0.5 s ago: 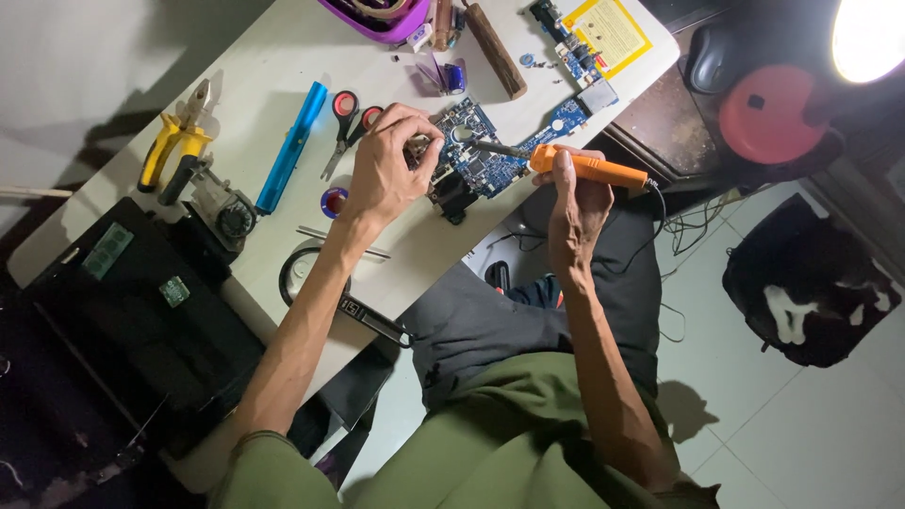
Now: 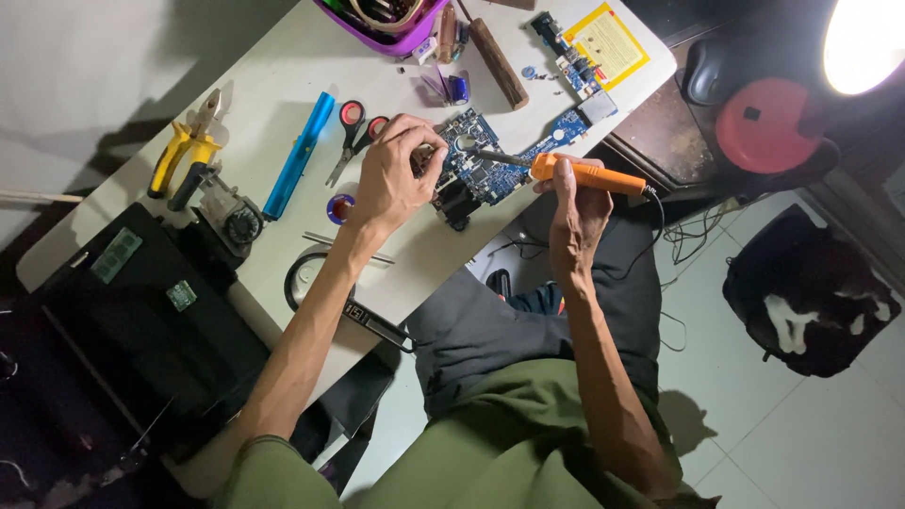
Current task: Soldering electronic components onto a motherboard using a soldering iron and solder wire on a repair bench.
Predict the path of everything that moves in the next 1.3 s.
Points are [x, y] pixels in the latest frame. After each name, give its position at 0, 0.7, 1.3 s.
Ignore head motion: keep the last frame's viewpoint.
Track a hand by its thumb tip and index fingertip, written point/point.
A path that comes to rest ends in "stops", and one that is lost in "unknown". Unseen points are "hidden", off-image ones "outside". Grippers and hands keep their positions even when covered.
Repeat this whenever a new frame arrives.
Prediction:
left hand: [440, 151]/[440, 152] [438, 139]/[437, 145] [436, 132]/[439, 149]

